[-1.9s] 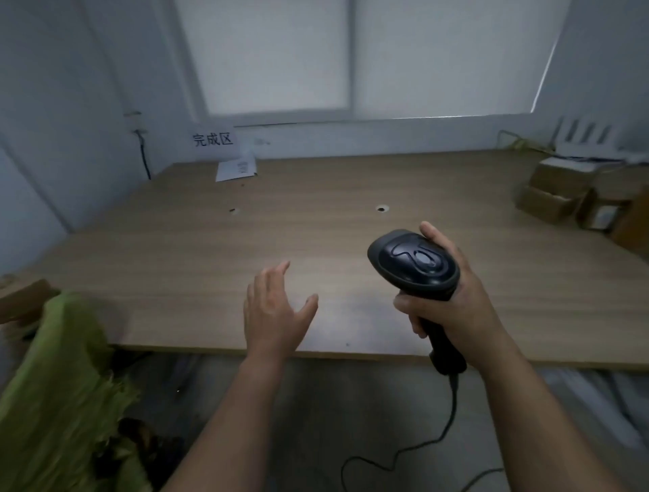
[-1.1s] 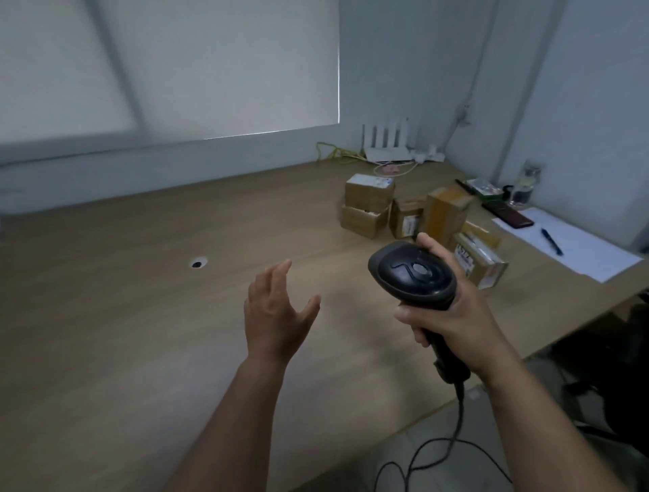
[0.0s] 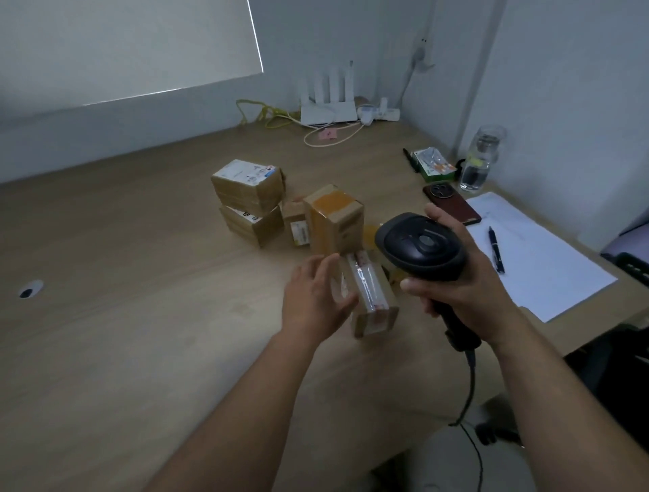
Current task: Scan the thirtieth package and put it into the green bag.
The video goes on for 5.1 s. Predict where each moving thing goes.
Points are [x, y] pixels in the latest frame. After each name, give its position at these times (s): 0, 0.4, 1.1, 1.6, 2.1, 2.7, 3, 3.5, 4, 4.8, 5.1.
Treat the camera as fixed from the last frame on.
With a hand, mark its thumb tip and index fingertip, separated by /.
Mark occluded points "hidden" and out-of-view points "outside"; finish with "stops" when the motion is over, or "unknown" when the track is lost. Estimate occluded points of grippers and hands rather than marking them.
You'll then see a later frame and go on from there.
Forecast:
black handheld barcode scanner: [426, 258] [443, 256] [357, 278] [329, 293] [313, 290] [289, 281] [273, 288] [274, 305] [298, 300] [165, 428] outside
flat cardboard box marked 1512: [369, 294] [366, 283] [250, 331] [238, 335] [211, 338] [172, 280] [122, 248] [116, 256] [132, 261] outside outside
left hand: [358, 287]/[335, 247] [396, 294]/[359, 264] [236, 336]/[217, 311] [256, 351]/[220, 324] [220, 342]/[198, 317] [168, 309]/[130, 269] [106, 275]/[94, 230] [99, 264]/[92, 228] [114, 274]/[94, 227] outside outside
right hand: [401, 292]/[422, 207] [430, 285]/[432, 216] [341, 318]/[345, 229] [312, 337]/[314, 240] [299, 333]/[298, 237] [273, 326]/[273, 226] [266, 345]/[250, 231] [273, 366]/[243, 247] [295, 359]/[267, 242] outside/[109, 366] outside

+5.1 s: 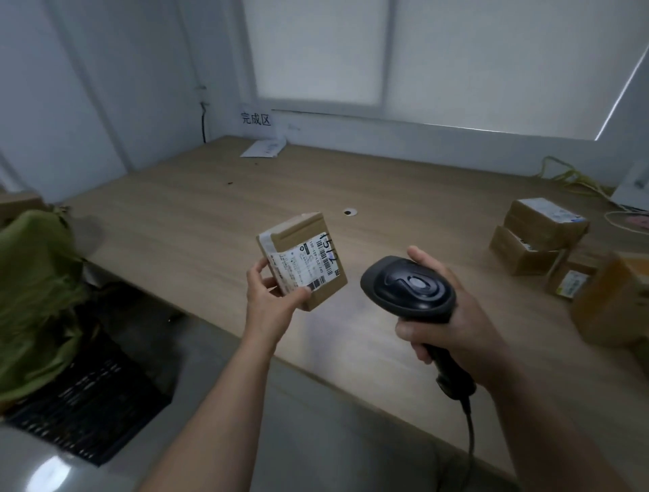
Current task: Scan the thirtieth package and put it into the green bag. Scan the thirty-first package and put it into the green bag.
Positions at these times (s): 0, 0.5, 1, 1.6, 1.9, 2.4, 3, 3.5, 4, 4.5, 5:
black handheld barcode scanner: [413, 300] [193, 313] [62, 278] outside outside outside outside [124, 217] [281, 265] [458, 286] [634, 287]
flat cardboard box marked 1512: [303, 262] [100, 301] outside outside outside outside outside hidden hidden hidden hidden
left hand: [308, 290]/[272, 257] [132, 329]/[84, 300] [1, 326]/outside outside outside outside outside [87, 226]/[97, 205] [242, 250]/[250, 228] [393, 263]/[396, 240] [529, 265]/[529, 229]
right hand: [394, 337]/[407, 251] [172, 357]/[190, 263] [49, 312]/[52, 244] outside outside outside outside [108, 241]/[131, 183] [261, 287]/[294, 225] [422, 299]/[487, 248] [585, 294]/outside

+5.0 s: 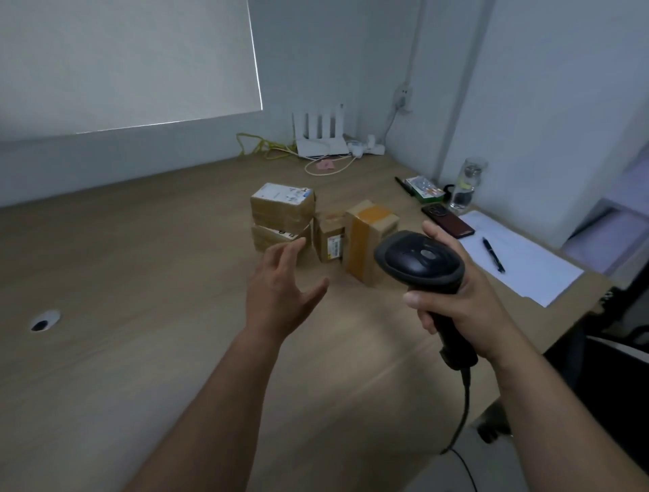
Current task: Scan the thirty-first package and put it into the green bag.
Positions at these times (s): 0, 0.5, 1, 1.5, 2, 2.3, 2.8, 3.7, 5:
black handheld barcode scanner: [425, 271] [456, 219] [473, 210] [420, 233] [389, 250] [395, 241] [402, 228] [400, 236] [429, 232]
long cardboard box with orange tape stripe: [368, 239] [368, 239] [372, 242] [308, 315] [298, 341] [332, 337] [309, 309] [229, 278] [248, 294]
left hand: [325, 279]/[299, 240] [382, 239]/[346, 198] [385, 239]/[357, 194] [346, 343]/[284, 322] [315, 351]/[256, 341] [345, 331]/[312, 322] [327, 315]/[275, 271] [258, 293]/[176, 273] [282, 307]/[196, 289]
right hand: [405, 303]/[418, 223] [447, 243]/[447, 188] [472, 223]/[454, 188] [420, 259]/[400, 207] [388, 279]/[369, 218] [398, 271]/[371, 212] [404, 254]/[382, 197] [412, 274]/[368, 207] [458, 259]/[388, 203]

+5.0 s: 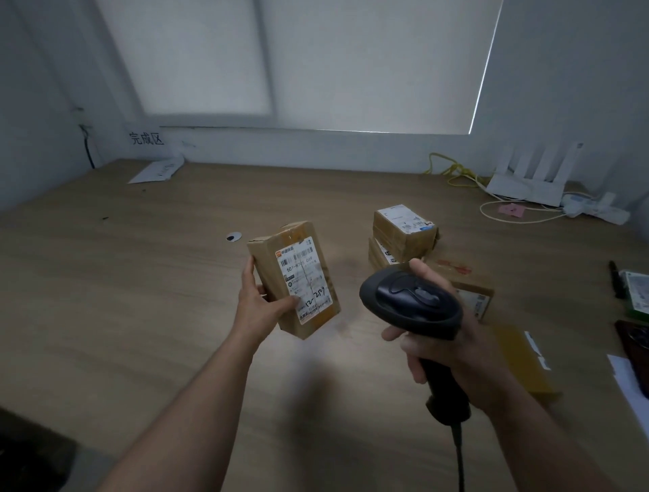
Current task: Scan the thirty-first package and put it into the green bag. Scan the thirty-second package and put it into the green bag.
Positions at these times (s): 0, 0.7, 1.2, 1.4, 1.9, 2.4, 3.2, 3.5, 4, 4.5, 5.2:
black handheld barcode scanner: [417, 312] [292, 360] outside outside outside outside outside outside outside outside outside
long cardboard box with orange tape stripe: [295, 280] [177, 334] outside outside outside outside outside outside outside outside hidden
left hand: [299, 303]/[254, 254] [200, 353]/[144, 303] outside outside outside outside outside outside outside outside outside
right hand: [403, 356]/[409, 261] [266, 410]/[285, 304] outside outside outside outside outside outside outside outside outside

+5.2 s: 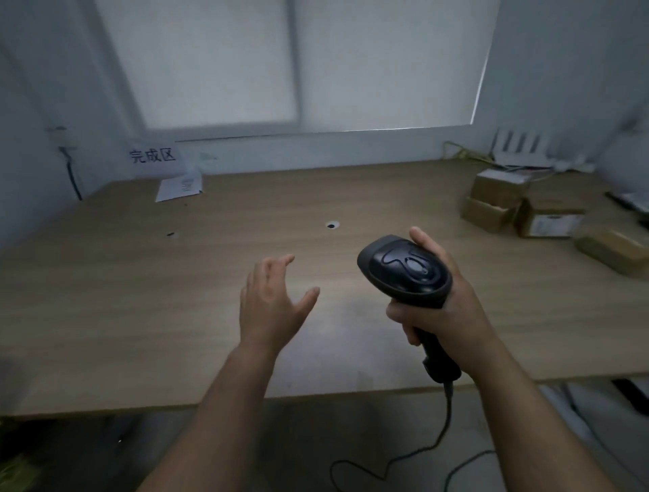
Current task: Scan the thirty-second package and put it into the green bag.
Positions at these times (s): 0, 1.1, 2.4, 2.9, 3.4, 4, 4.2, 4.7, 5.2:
black handheld barcode scanner: [410, 281] [618, 197] outside outside outside outside outside outside outside
small yellow-taped cardboard box: [615, 252] hidden outside outside outside outside outside outside outside
left hand: [315, 285]/[288, 255] [509, 220]/[493, 196] outside/[642, 228] [630, 249]/[609, 246] [583, 243]/[561, 236] [580, 259]/[570, 240] [568, 246]/[557, 229] [533, 197]/[538, 175] [526, 202]/[524, 181]
right hand: [385, 317]/[409, 232] [596, 214]/[622, 167] outside outside outside outside outside outside outside

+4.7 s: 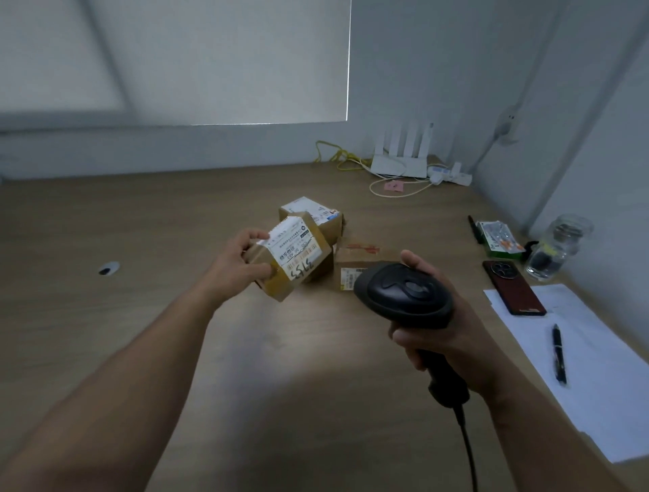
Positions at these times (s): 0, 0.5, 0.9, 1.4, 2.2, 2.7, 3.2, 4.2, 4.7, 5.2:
black handheld barcode scanner: [410, 304] [410, 313] [415, 317] [424, 315] [423, 318] [351, 380] outside hidden hidden hidden
small yellow-taped cardboard box: [289, 256] [282, 261] [285, 261] [283, 265] [247, 292] [152, 364] outside hidden hidden hidden
left hand: [268, 272]/[270, 240] [261, 278]/[263, 244] [263, 276]/[268, 242] [266, 279]/[266, 247] [227, 313]/[223, 278] [120, 397]/[113, 349] outside unknown
right hand: [394, 344]/[399, 257] [397, 353]/[396, 265] [401, 360]/[399, 270] [408, 356]/[408, 268] [419, 361]/[396, 275] [348, 445]/[317, 324] outside unknown

